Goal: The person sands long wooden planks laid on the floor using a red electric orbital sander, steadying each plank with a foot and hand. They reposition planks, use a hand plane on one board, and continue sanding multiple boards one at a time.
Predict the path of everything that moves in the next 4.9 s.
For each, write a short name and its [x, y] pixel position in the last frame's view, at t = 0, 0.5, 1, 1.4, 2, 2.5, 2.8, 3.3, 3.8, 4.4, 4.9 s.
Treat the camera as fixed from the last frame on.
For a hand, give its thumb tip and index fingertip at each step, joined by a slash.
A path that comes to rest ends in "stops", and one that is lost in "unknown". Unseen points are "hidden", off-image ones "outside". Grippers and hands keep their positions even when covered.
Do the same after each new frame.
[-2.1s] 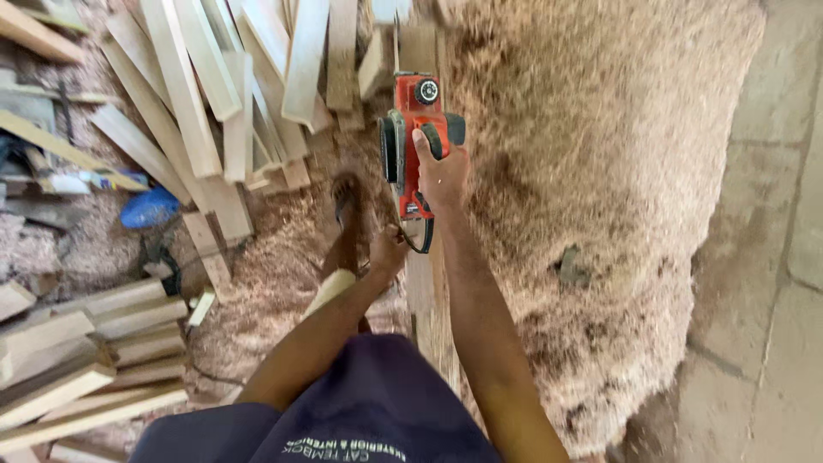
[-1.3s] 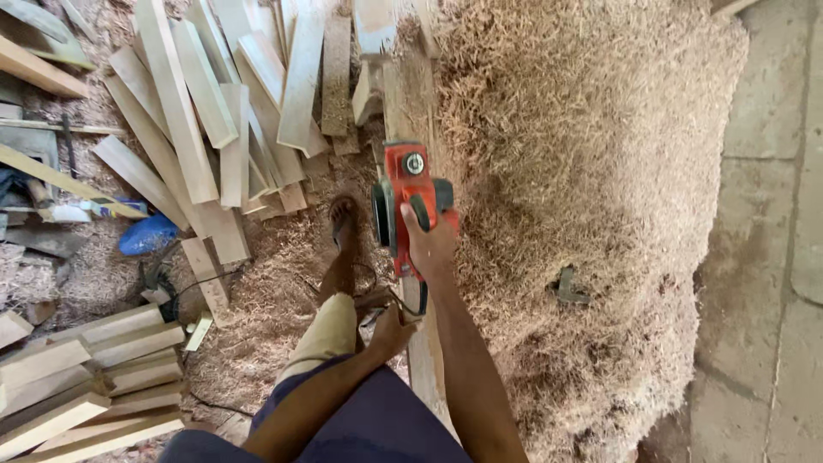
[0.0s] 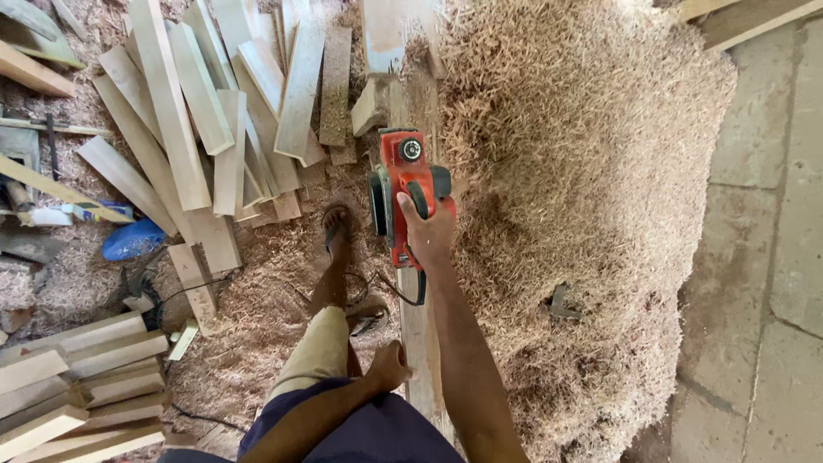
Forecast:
red electric planer: [408, 195] [414, 168] [470, 422] [450, 451] [450, 446] [418, 382] [417, 345] [414, 284] [409, 222] [402, 160] [412, 212]
long pale wooden plank: [417, 260] [416, 257] [403, 238] [434, 292] [418, 275] [417, 243] [415, 220] [413, 207] [409, 196] [402, 193] [415, 244]
left hand: [416, 374]/[401, 362] [402, 360]/[393, 344] [416, 298]/[409, 291] [438, 289]/[420, 279] [400, 261]/[398, 263] [403, 222]/[400, 224] [408, 228]/[398, 236] [403, 193]/[400, 194] [370, 284]/[370, 292] [410, 269]/[409, 271] [419, 324]/[402, 324]
right hand: [401, 196]/[407, 194] [410, 169]/[412, 165] [470, 428]/[470, 436] [452, 460]/outside outside [414, 409]/[416, 399] [410, 366]/[411, 370] [410, 301]/[412, 303] [406, 229]/[410, 238] [401, 154]/[409, 161] [412, 217]/[416, 229]

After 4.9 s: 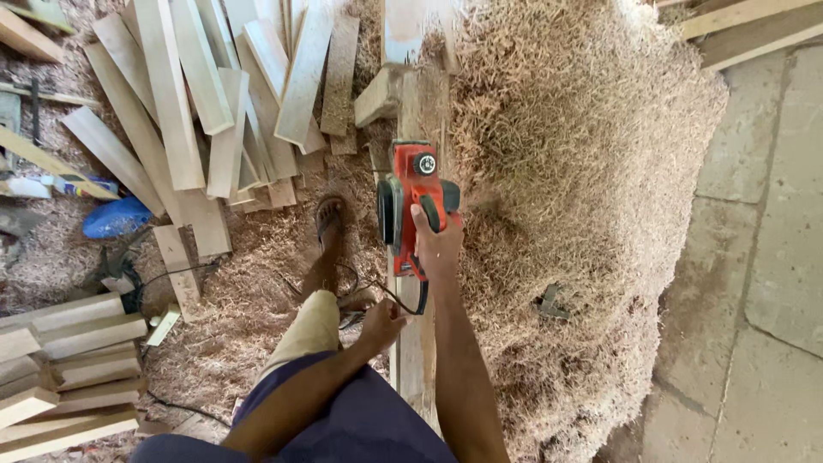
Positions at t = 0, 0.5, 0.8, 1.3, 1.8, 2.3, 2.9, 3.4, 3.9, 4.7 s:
red electric planer: [415, 205] [416, 143] [434, 194] [451, 434] [439, 450] [440, 457] [442, 436] [440, 407] [413, 344] [415, 255]
long pale wooden plank: [417, 237] [416, 225] [420, 241] [423, 281] [436, 275] [414, 280] [429, 234] [417, 216] [419, 191] [419, 191]
left hand: [410, 318]/[394, 317] [413, 322]/[398, 319] [390, 299]/[380, 297] [420, 277]/[411, 267] [437, 276]/[412, 247] [435, 247]/[396, 209] [400, 253]/[447, 263] [386, 249]/[432, 253] [377, 209]/[396, 193] [264, 259]/[260, 242]
right hand: [416, 209]/[418, 222] [415, 140]/[417, 156] [437, 199]/[439, 213] [454, 437]/[449, 450] [441, 460]/outside outside [447, 443]/[442, 445] [434, 428]/[433, 431] [406, 367]/[412, 359] [405, 259]/[412, 246]

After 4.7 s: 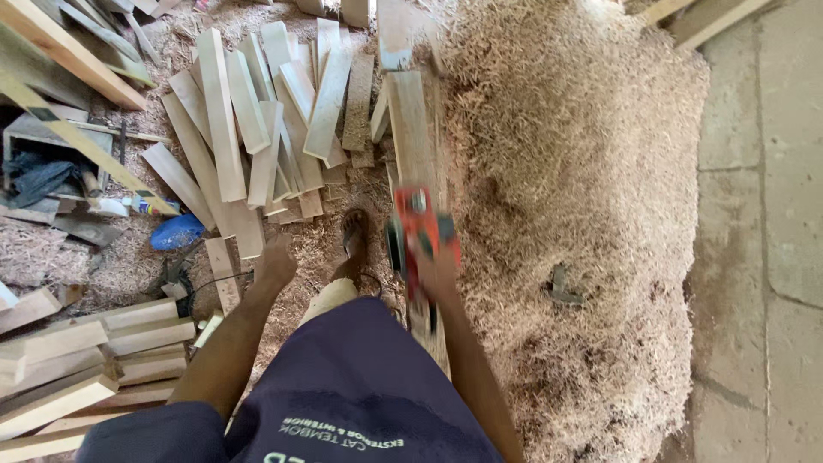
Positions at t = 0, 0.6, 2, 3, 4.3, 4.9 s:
red electric planer: [419, 237] [416, 224] [420, 209] [426, 285] [437, 395] [434, 376]
long pale wooden plank: [415, 177] [415, 177] [415, 177] [415, 177] [422, 205] [423, 195]
left hand: [291, 253]/[288, 239] [300, 273]/[295, 264] [421, 173]/[417, 167] [312, 268]/[305, 262] [425, 256]/[391, 233] [419, 272]/[394, 243]
right hand: [410, 238]/[418, 231] [406, 223]/[411, 214] [405, 212]/[413, 207] [423, 297]/[427, 292] [436, 418]/[445, 402] [436, 395]/[439, 394]

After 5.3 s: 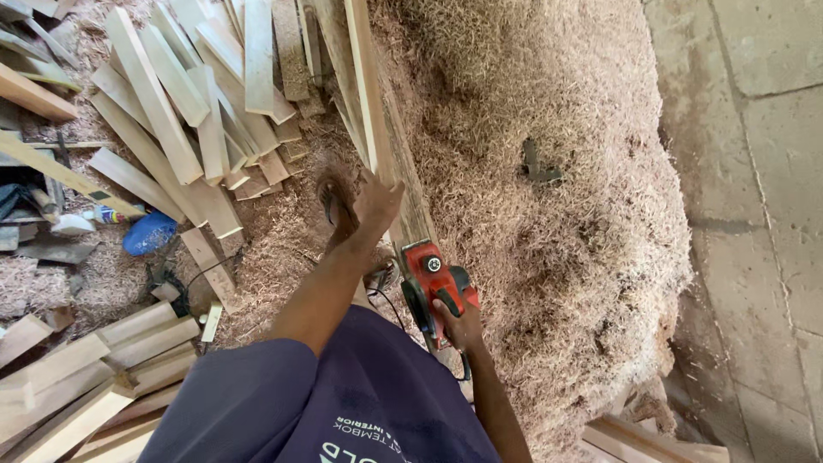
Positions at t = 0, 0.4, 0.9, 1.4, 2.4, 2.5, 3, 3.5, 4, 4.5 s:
red electric planer: [433, 289] [432, 288] [435, 284] [435, 288] [398, 233] [394, 222] [375, 152] [360, 106] [398, 236] [367, 130]
long pale wooden plank: [369, 85] [372, 105] [359, 110] [363, 107] [358, 88] [357, 82] [355, 73] [355, 85] stops
left hand: [403, 184]/[359, 168] [406, 201]/[363, 183] [382, 197]/[380, 204] [390, 187]/[384, 199] [374, 132]/[365, 144] [372, 127]/[362, 140] [344, 44]/[336, 59] [323, 2]/[309, 28] outside/[305, 23] [325, 5]/[314, 30]
right hand: [436, 304]/[440, 298] [436, 303]/[441, 295] [439, 300]/[444, 304] [440, 302]/[445, 309] [392, 249]/[404, 251] [389, 237]/[400, 239] [370, 164]/[381, 179] [353, 110]/[362, 114] [390, 260]/[398, 264] [361, 139]/[374, 143]

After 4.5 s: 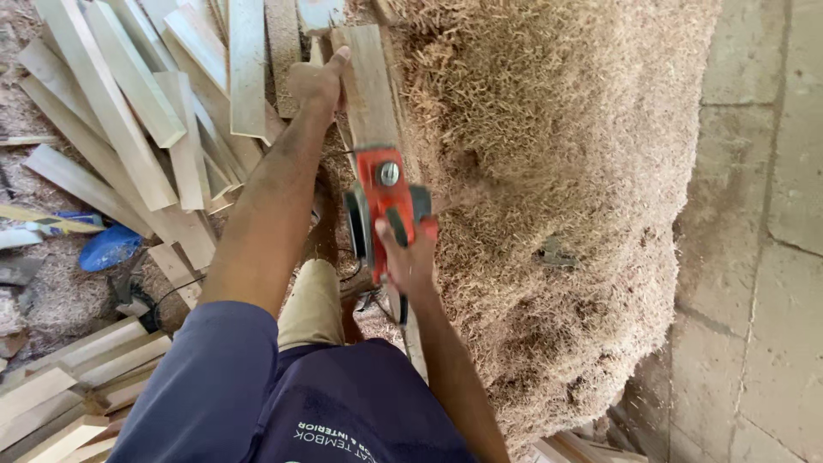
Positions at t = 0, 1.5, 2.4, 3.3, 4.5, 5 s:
red electric planer: [386, 210] [386, 192] [402, 254] [389, 185] [403, 218] [430, 362]
long pale wooden plank: [377, 152] [384, 171] [391, 207] [395, 211] [390, 201] [390, 216]
left hand: [346, 44]/[328, 69] [403, 279]/[388, 273] [407, 317]/[400, 308] [407, 314]/[392, 298] [356, 251]/[354, 245] [355, 128]/[350, 125]
right hand: [380, 227]/[390, 219] [383, 199]/[386, 204] [400, 274]/[410, 264] [386, 192]/[392, 182] [400, 226]/[404, 223] [426, 393]/[429, 374]

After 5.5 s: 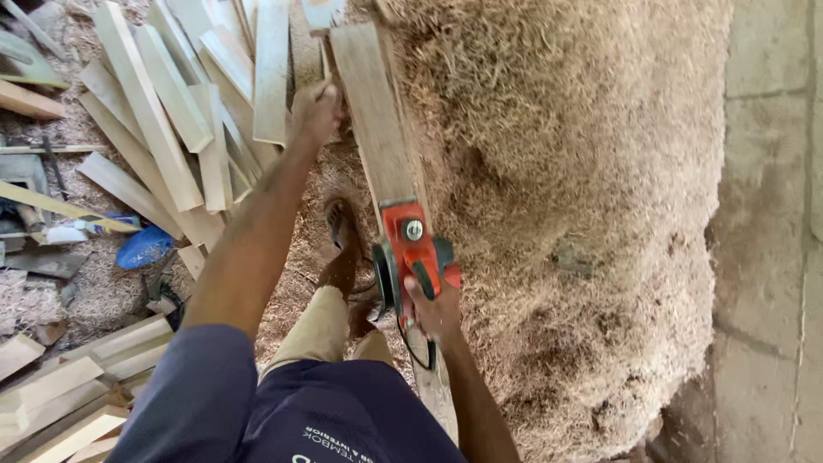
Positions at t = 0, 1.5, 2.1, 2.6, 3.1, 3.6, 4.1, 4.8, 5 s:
red electric planer: [411, 260] [447, 378] [444, 352] [444, 350] [443, 349] [444, 347] [443, 353] [430, 357] [423, 337]
long pale wooden plank: [382, 148] [388, 170] [399, 158] [372, 215] [364, 212] [387, 220] [381, 172] [387, 190] [388, 179]
left hand: [333, 88]/[339, 86] [423, 232]/[369, 212] [402, 256]/[371, 232] [373, 274]/[374, 276] [350, 225]/[395, 237] [406, 251]/[397, 244] [397, 232]/[382, 238] [366, 135]/[353, 131] [367, 137]/[359, 136]
right hand: [410, 281]/[413, 288] [446, 406]/[450, 398] [443, 372]/[447, 368] [444, 369]/[446, 371] [447, 366]/[449, 374] [446, 364]/[449, 372] [446, 376]/[447, 372] [431, 385]/[432, 377] [417, 360]/[421, 357]

